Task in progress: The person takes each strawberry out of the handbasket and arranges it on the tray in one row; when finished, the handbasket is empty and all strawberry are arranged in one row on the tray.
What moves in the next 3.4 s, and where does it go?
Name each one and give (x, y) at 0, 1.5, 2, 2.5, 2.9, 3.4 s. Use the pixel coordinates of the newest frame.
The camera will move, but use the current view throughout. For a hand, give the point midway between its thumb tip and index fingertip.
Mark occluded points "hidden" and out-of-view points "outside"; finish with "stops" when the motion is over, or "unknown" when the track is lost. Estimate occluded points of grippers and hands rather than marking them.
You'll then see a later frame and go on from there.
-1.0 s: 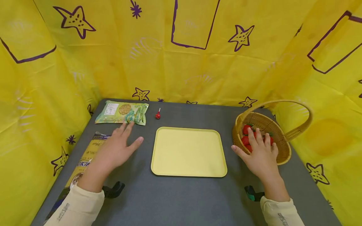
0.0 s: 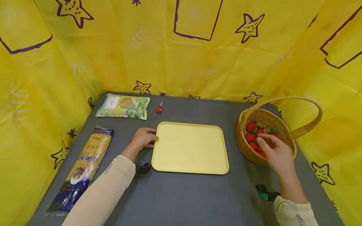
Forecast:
red strawberry: (273, 136) hidden (269, 136) (234, 136) (202, 136) (167, 131)

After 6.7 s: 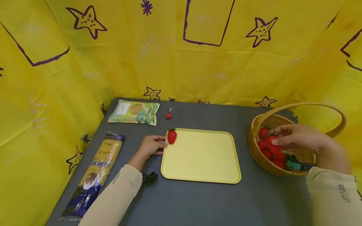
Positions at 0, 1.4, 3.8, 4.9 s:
red strawberry: (264, 133) (264, 133) (270, 133) (217, 139)

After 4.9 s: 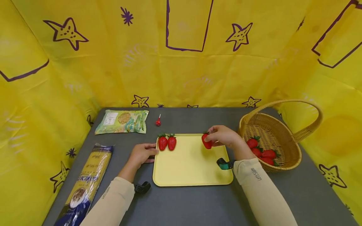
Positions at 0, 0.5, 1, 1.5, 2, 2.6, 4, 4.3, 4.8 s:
red strawberry: (207, 141) (182, 144) stops
red strawberry: (252, 143) (252, 143) (252, 143) (252, 143) (252, 143) (252, 143) (259, 139) (258, 140) (210, 142)
right hand: (205, 138) (181, 142) (179, 141) (180, 140) (231, 141) (258, 135) (257, 133) (257, 135) (207, 136)

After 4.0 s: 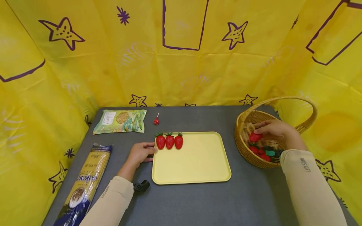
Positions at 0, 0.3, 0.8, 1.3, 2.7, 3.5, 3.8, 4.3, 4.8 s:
red strawberry: (255, 136) (254, 137) (207, 139) (188, 140) stops
red strawberry: (265, 150) (265, 150) (265, 150) (265, 150) (265, 150) (265, 150) (265, 150) (264, 149) (265, 142)
right hand: (254, 130) (254, 132) (205, 134) (186, 135) (201, 134) (257, 137) (261, 146) (264, 152) (264, 143)

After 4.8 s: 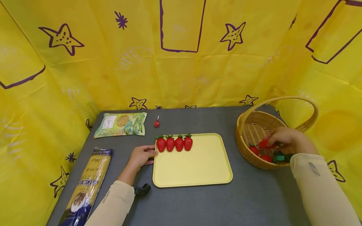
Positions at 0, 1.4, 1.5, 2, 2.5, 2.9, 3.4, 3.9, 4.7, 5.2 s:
red strawberry: (266, 144) (199, 143) stops
red strawberry: (254, 150) (254, 150) (254, 150) (254, 150) (254, 150) (254, 150) (254, 150) (254, 150) (255, 149) (262, 134)
right hand: (266, 144) (199, 138) (198, 138) (197, 138) (198, 136) (217, 140) (259, 131) (253, 146) (253, 147) (261, 130)

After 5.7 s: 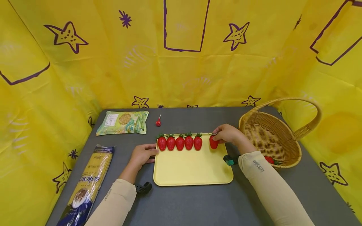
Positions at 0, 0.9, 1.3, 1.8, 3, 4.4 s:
red strawberry: (214, 141) (206, 143) stops
red strawberry: (269, 160) (269, 160) (269, 160) hidden (268, 159) (263, 140)
right hand: (211, 137) (204, 138) (205, 138) (224, 136) (266, 161) (263, 139)

